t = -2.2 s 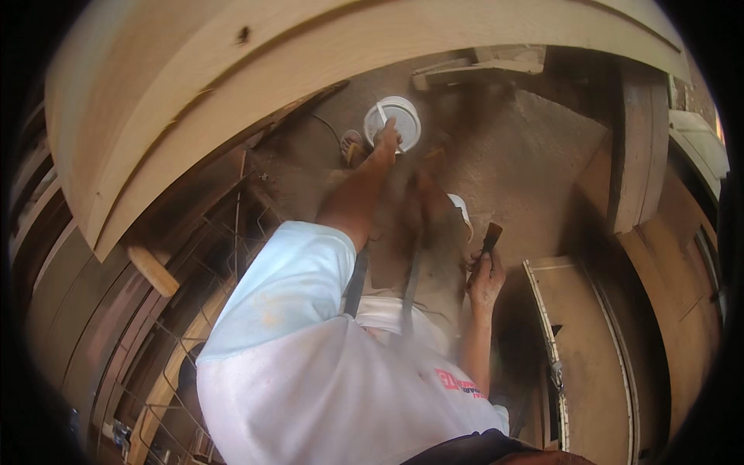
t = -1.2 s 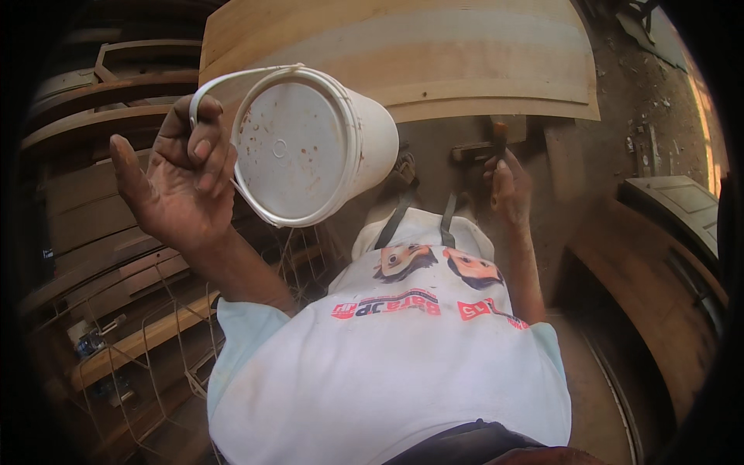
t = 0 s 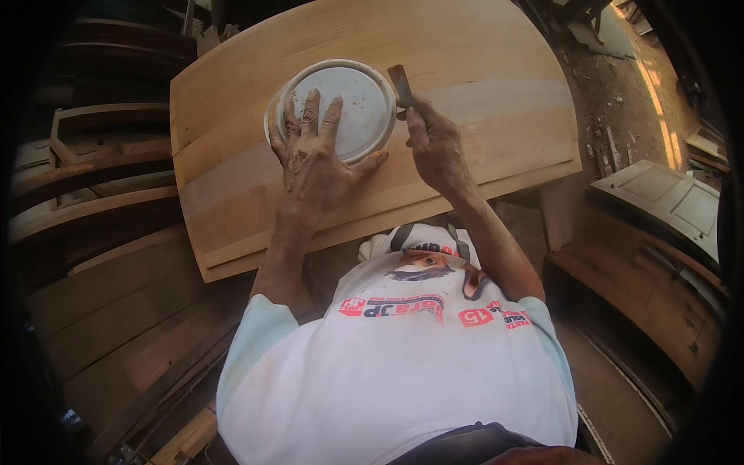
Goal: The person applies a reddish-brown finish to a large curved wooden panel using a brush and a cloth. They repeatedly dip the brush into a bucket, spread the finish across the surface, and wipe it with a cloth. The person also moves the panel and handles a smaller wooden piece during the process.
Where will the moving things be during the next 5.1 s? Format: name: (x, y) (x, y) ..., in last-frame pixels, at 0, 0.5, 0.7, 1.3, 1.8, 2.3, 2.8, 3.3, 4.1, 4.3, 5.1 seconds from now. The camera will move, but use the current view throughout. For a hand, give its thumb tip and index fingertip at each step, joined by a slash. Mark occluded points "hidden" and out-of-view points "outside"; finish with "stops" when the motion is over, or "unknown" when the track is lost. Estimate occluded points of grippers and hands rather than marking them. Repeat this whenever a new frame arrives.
white plastic bucket with lid: (335, 113) (337, 109) (333, 104) (336, 122) (337, 122) (340, 141) stops
putty knife with wooden handle: (405, 95) (416, 84) (415, 63) (493, 153) (428, 98) (476, 199) (466, 208) (464, 212) (472, 207) (466, 210) (457, 197)
left hand: (379, 157)/(334, 99) (384, 153)/(335, 95) (370, 141)/(317, 87) (375, 144)/(334, 90) (356, 135)/(337, 102) (299, 161)/(281, 140) (339, 191)/(330, 181) (345, 203)/(332, 187) (344, 205)/(335, 195) (347, 206)/(340, 198) (339, 203)/(328, 195)
right hand: (417, 110)/(405, 100) (420, 98)/(409, 92) (420, 85)/(403, 72) (504, 176)/(496, 155) (431, 138)/(418, 99) (475, 203)/(477, 205) (464, 209)/(460, 219) (459, 211)/(454, 212) (469, 205)/(466, 214) (464, 208)/(463, 218) (454, 199)/(456, 196)

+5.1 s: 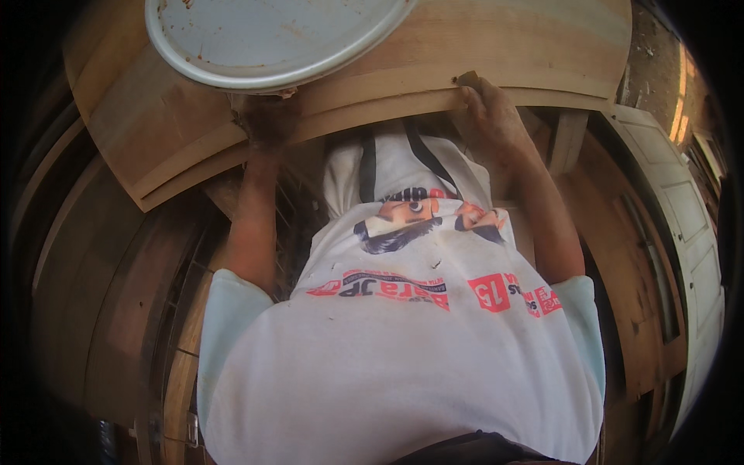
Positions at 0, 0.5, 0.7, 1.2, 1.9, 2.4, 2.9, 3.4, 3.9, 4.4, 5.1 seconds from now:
putty knife with wooden handle: (470, 88) (450, 71) (437, 71) (442, 80) (468, 108) (484, 115) (492, 111) (488, 108) (514, 104) (496, 107) (496, 111)
left hand: (296, 79)/(279, 70) (252, 48)/(242, 48) (242, 51)/(235, 47) (244, 59)/(234, 59) (305, 82)/(287, 73) (355, 100)/(322, 85) (361, 90)/(331, 70) (346, 94)/(341, 77) (384, 86)/(388, 70) (381, 79)/(380, 69) (379, 97)/(379, 78)
right hand: (468, 91)/(468, 84) (460, 89)/(446, 60) (452, 87)/(438, 58) (464, 105)/(443, 69) (475, 121)/(470, 92) (490, 125)/(490, 102) (494, 124)/(497, 100) (483, 116)/(484, 103) (507, 114)/(511, 95) (492, 119)/(500, 100) (497, 121)/(498, 103)

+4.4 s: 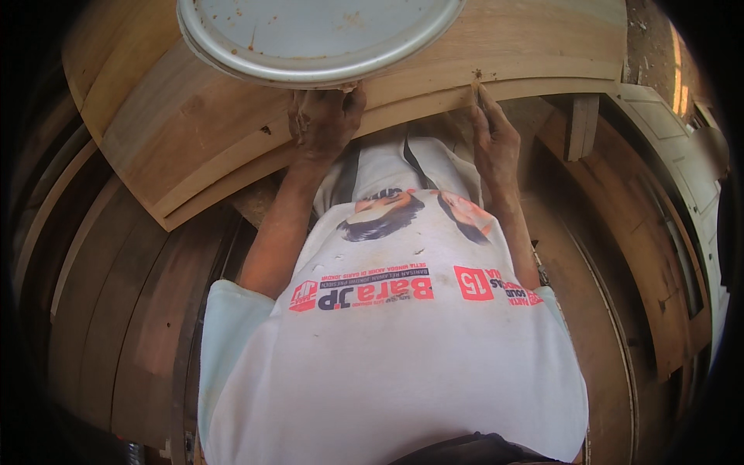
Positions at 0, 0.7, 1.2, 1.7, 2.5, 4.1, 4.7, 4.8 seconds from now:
putty knife with wooden handle: (477, 95) (476, 99) (483, 100) (476, 94) (458, 75) (354, 98) (494, 81) (493, 81)
left hand: (357, 86)/(354, 76) (359, 103)/(356, 85) (341, 89)/(337, 80) (340, 83)/(335, 76) (320, 84)/(313, 75) (227, 76)/(221, 75) (278, 79)/(249, 57) (304, 82)/(275, 55)
right hand: (474, 109)/(481, 88) (478, 109)/(479, 91) (486, 95)/(466, 106) (475, 93)/(462, 101) (468, 86)/(468, 81) (398, 116)/(362, 90) (490, 94)/(493, 63) (490, 91)/(493, 59)

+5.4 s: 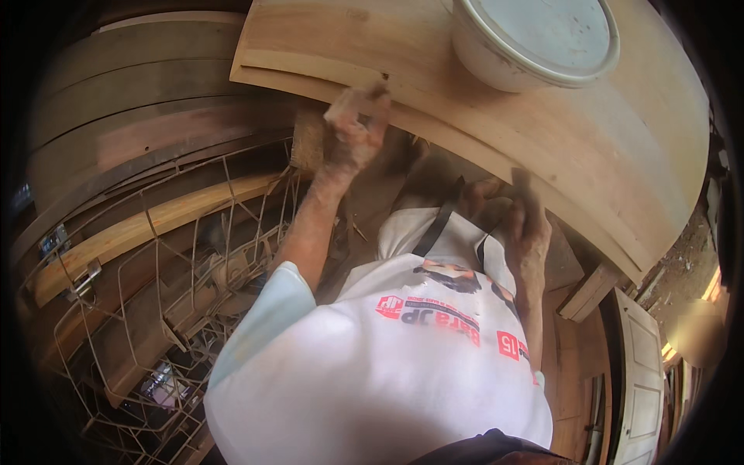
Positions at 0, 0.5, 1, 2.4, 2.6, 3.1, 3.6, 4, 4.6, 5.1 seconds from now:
putty knife with wooden handle: (522, 192) (428, 119) (429, 119) (431, 95) (428, 91) (418, 110) (414, 116) (410, 119) (426, 118) (425, 118)
left hand: (391, 101)/(388, 88) (381, 61)/(372, 40) (384, 67)/(379, 46) (379, 63)/(378, 41) (379, 62)/(377, 41) (379, 70)/(375, 50) (378, 69)/(376, 47) (385, 77)/(382, 53) (377, 72)/(379, 53) (381, 68)/(381, 52)
right hand: (520, 205)/(518, 190) (422, 114)/(419, 126) (420, 116)/(417, 126) (430, 96)/(437, 99) (430, 93)/(431, 94) (422, 131)/(420, 105) (416, 145)/(419, 109) (409, 140)/(414, 109) (416, 123)/(411, 135) (424, 126)/(413, 145)

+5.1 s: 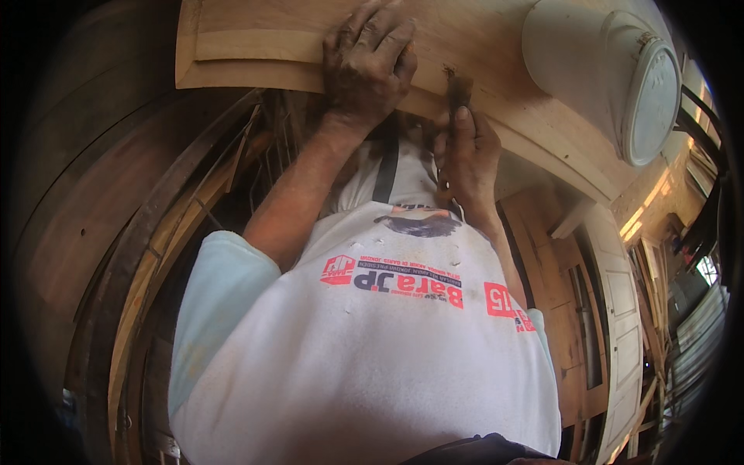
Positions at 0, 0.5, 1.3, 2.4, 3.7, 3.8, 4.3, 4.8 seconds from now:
putty knife with wooden handle: (458, 99) (465, 96) (437, 118) (471, 82) (493, 160) (508, 163) (539, 186) (568, 204)
left hand: (409, 39)/(411, 18) (411, 46)/(413, 24) (399, 39)/(402, 13) (406, 48)/(409, 25) (403, 74)/(400, 45) (414, 82)/(413, 47) (440, 139)/(444, 105) (529, 214)/(539, 207)
right hand: (462, 110)/(442, 127) (472, 96)/(462, 113) (454, 139)/(441, 109) (487, 85)/(488, 87) (487, 174)/(494, 149) (497, 173)/(507, 150) (530, 197)/(543, 183) (559, 216)/(565, 204)

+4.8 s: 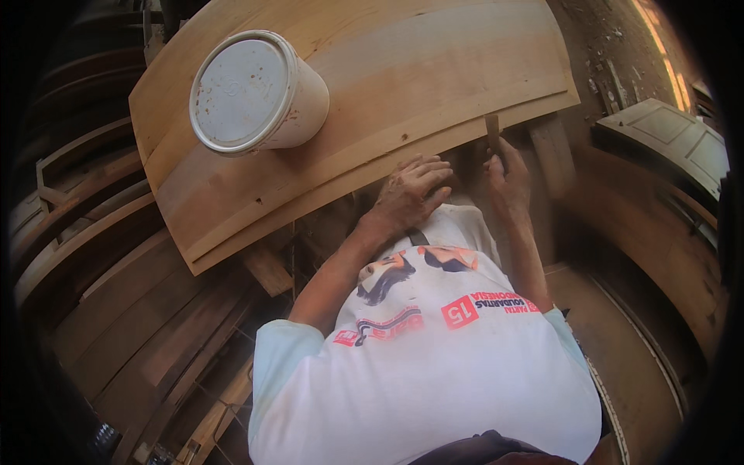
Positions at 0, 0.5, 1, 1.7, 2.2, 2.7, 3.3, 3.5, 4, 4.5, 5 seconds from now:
white plastic bucket with lid: (256, 93) (253, 92) (263, 88) (278, 97) stops
putty knife with wooden handle: (493, 136) (466, 124) (434, 141) (458, 73) (450, 49) (445, 37) (446, 37) (446, 37) (447, 38) (459, 44) (477, 89)
open white pail with reddish-brown finish: hidden hidden hidden hidden (457, 270) (457, 270) (459, 256) (458, 265) (410, 313) (374, 348) (411, 216)
left hand: (445, 192)/(449, 174) (273, 132)/(254, 127) (288, 131)/(272, 132) (372, 257)/(368, 256) (477, 288)/(482, 287) (483, 268)/(486, 268) (479, 254)/(474, 257) (476, 268)/(475, 269) (410, 324)/(413, 318) (343, 388)/(348, 354) (287, 264)/(359, 170)
right hand: (496, 158)/(495, 139) (470, 143)/(469, 125) (440, 158)/(441, 140) (472, 75)/(465, 60) (461, 52)/(451, 36) (457, 27)/(442, 15) (478, 22)/(465, 6) (468, 24)/(455, 9) (458, 32)/(450, 16) (471, 56)/(464, 41) (515, 63)/(512, 41)

